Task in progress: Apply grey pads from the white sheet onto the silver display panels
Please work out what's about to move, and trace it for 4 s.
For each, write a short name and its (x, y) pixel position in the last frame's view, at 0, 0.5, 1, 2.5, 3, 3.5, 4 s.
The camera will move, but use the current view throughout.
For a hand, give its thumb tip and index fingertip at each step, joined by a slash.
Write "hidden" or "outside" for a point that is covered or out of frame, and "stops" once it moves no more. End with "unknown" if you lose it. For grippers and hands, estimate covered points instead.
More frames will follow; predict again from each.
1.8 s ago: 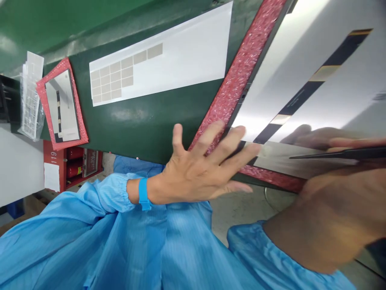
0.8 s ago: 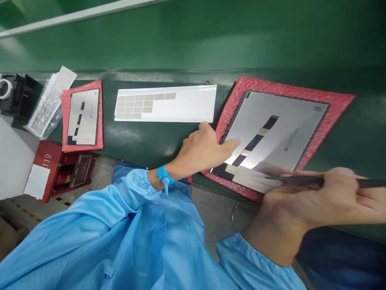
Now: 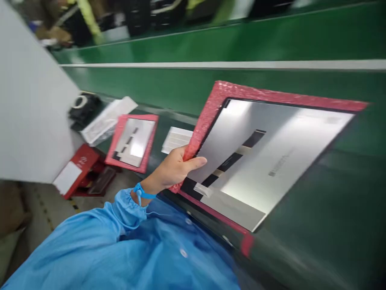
silver display panel on red bubble wrap: (259, 157) (130, 144) (131, 137) stops
left hand: (208, 160)/(201, 159) (121, 145)/(120, 146) (198, 159)/(200, 152) (207, 164)/(212, 155) (207, 165)/(213, 155) (207, 165)/(213, 155) (201, 156)/(208, 147)

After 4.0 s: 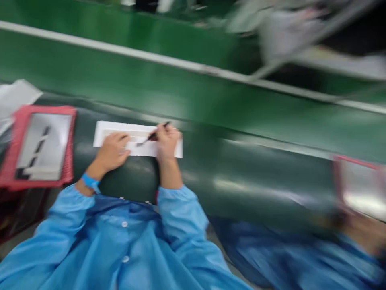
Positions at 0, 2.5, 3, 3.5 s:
silver display panel on red bubble wrap: (43, 147) (65, 156) (42, 145) (42, 145)
silver display panel on red bubble wrap: (362, 189) (362, 189) (362, 189) (267, 160)
black tweezers: (154, 134) hidden (220, 142) (299, 177)
small grey pad: (139, 144) hidden (206, 143) (268, 171)
left hand: (131, 150)/(133, 140) (58, 179)/(39, 177) (116, 174)/(118, 170) (244, 190)/(239, 172)

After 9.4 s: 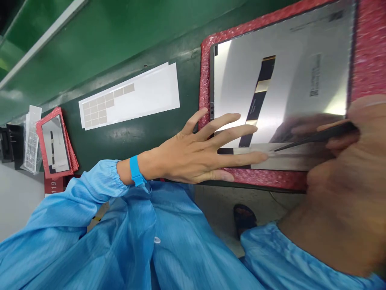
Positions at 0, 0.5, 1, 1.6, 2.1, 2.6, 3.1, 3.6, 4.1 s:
silver display panel on red bubble wrap: (279, 97) (279, 97) (249, 110) (248, 88) (65, 118) (70, 152) stops
black tweezers: hidden (340, 121) outside (331, 119) (227, 106) (168, 98) (128, 93) stops
small grey pad: (247, 154) (241, 147) (241, 147) hidden hidden hidden hidden hidden hidden
left hand: (233, 177)/(260, 158) (219, 168)/(248, 147) (204, 144)/(201, 140) (261, 99)/(245, 111) (44, 167)/(60, 143) (64, 161)/(58, 156) (124, 120)/(122, 109) stops

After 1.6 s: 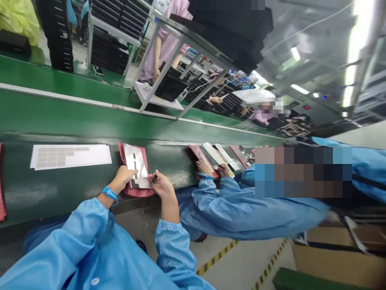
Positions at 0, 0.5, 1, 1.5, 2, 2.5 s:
silver display panel on red bubble wrap: (136, 167) (52, 156) outside stops
black tweezers: (153, 179) (133, 171) (112, 163) (91, 155) stops
left hand: (141, 170)/(138, 173) (32, 190)/(32, 176) outside (79, 171)/(78, 163) stops

